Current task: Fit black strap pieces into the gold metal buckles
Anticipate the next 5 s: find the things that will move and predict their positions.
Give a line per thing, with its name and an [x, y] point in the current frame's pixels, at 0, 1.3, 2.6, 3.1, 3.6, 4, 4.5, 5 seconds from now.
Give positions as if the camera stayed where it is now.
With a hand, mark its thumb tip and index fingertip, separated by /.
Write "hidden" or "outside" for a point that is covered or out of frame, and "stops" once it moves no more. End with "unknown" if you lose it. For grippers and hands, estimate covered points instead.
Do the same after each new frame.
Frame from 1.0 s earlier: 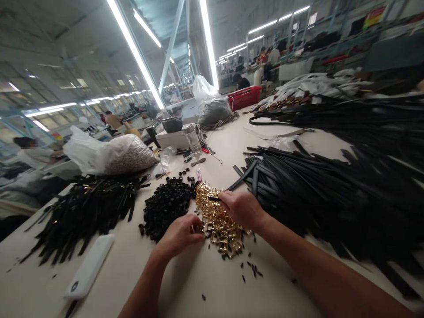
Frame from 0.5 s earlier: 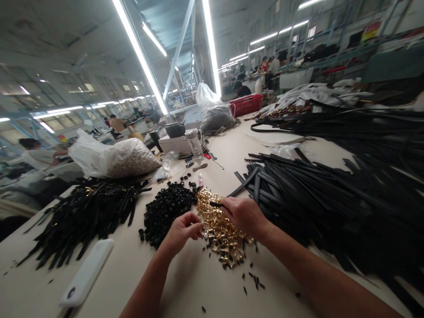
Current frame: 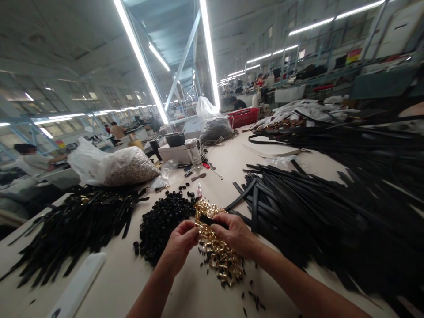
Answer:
black strap piece: [212, 222] [207, 240] [205, 242] [203, 236] [203, 235] stops
gold metal buckle: [197, 226] [201, 238] [202, 238] [206, 238] [205, 236] [202, 232] [208, 234] [207, 234]
left hand: [199, 229]/[196, 229] [200, 236]/[203, 233] [203, 236]/[202, 234] [208, 239]/[204, 237] [208, 239]/[207, 236] [200, 229]/[198, 229] [206, 232]/[204, 230] [205, 233]/[203, 233]
right hand: [212, 226]/[209, 229] [210, 241]/[206, 243] [209, 244]/[213, 254] [207, 241]/[217, 250] [206, 235]/[216, 245] [216, 238]/[216, 244] stops

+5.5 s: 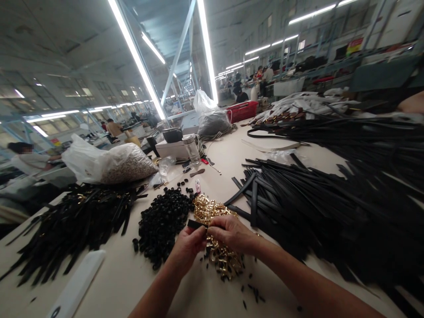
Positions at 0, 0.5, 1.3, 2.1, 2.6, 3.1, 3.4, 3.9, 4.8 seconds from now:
black strap piece: [201, 226] [202, 226] [202, 228] [203, 228] [206, 231] [211, 230] [212, 235] [211, 241] [207, 207]
left hand: [207, 227]/[208, 226] [207, 227]/[205, 226] [195, 219]/[200, 227] [205, 227]/[204, 232] [208, 229]/[201, 231] [205, 232]/[205, 219] [209, 238]/[207, 238] [215, 238]/[211, 242] [213, 230]/[212, 232]
right hand: [209, 231]/[213, 238] [212, 229]/[218, 238] [207, 229]/[218, 239] [211, 228]/[219, 237] [211, 233]/[213, 240] [211, 235]/[214, 241] [213, 238]/[220, 244] [214, 221]/[223, 226] [206, 225]/[204, 231]

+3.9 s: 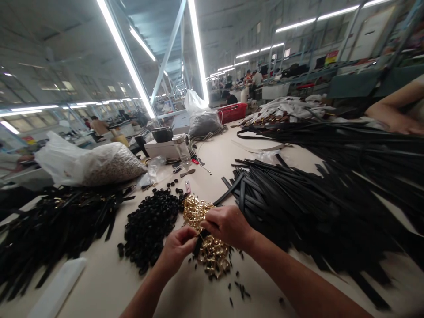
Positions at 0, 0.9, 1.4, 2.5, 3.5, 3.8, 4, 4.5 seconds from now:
black strap piece: [199, 241] [195, 207] [203, 194] [202, 194] [194, 199] [195, 199] [195, 199] [189, 209]
small black keeper loop: hidden hidden hidden hidden hidden [168, 232] [170, 225] [183, 221]
left hand: [203, 238]/[200, 242] [201, 230]/[201, 232] [183, 224]/[182, 224] [196, 247]/[199, 245] [167, 235]/[170, 231] [166, 235]/[171, 235] [171, 225]/[172, 228] [182, 224]/[181, 218]
right hand: [202, 221]/[211, 225] [194, 225]/[192, 231] [210, 205]/[213, 215] [208, 210]/[210, 218] [206, 213]/[207, 219] [205, 213]/[208, 220] [204, 214]/[205, 219] [198, 223]/[200, 230]

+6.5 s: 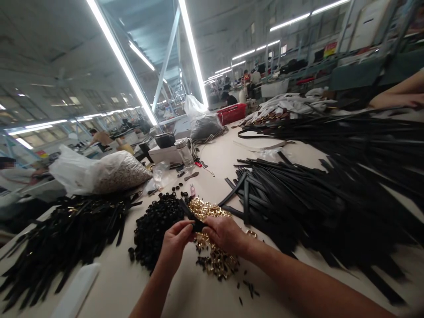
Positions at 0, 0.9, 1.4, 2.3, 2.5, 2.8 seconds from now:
left hand: [193, 226]/[193, 223] [193, 226]/[192, 223] [195, 226]/[193, 225] [198, 228]/[196, 224] [201, 231]/[200, 226] [202, 231]/[199, 227]

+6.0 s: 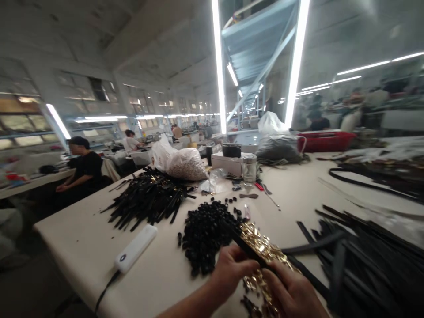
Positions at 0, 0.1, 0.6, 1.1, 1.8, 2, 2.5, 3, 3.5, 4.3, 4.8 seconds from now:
black strap piece: [311, 246] [311, 246] [311, 246] [311, 246] [311, 246] [311, 246] [290, 253] [263, 262] [269, 238] [265, 267] [271, 276]
left hand: [264, 267]/[261, 257] [263, 267]/[260, 256] [261, 269]/[259, 264] [259, 270]/[257, 263] [177, 204]/[179, 199] [221, 232]/[221, 222] [263, 265]/[257, 254] [273, 276]/[264, 265] [256, 256]/[248, 253] [254, 251]/[248, 249] [262, 261]/[255, 261]

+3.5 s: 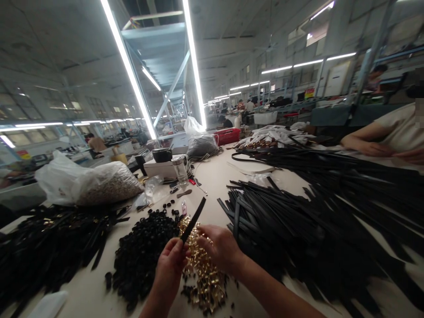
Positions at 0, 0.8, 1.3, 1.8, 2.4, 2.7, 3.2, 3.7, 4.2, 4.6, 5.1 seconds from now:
black strap piece: [193, 222] [191, 247] [196, 251] [200, 246] [200, 251] [204, 244] [202, 243] [201, 240] [200, 239] [196, 243] [192, 246]
small black keeper loop: hidden hidden hidden hidden hidden hidden [157, 251] [175, 235] [183, 241] [188, 242] [189, 245]
left hand: [183, 243]/[180, 244] [180, 241]/[178, 241] [187, 244]/[184, 248] [193, 251]/[192, 242] [196, 257]/[197, 256] [176, 244]/[176, 242] [158, 255]/[158, 255] [173, 232]/[172, 241] [182, 242]/[179, 244] [185, 240]/[183, 238] [190, 245]/[187, 243]
right hand: [197, 237]/[195, 237] [201, 246]/[203, 254] [193, 256]/[192, 250] [200, 249]/[199, 249] [199, 255]/[198, 253] [202, 245]/[204, 246] [202, 244]/[203, 243] [200, 241]/[200, 241] [198, 241]/[197, 240] [196, 245]/[197, 245] [199, 239]/[196, 230]

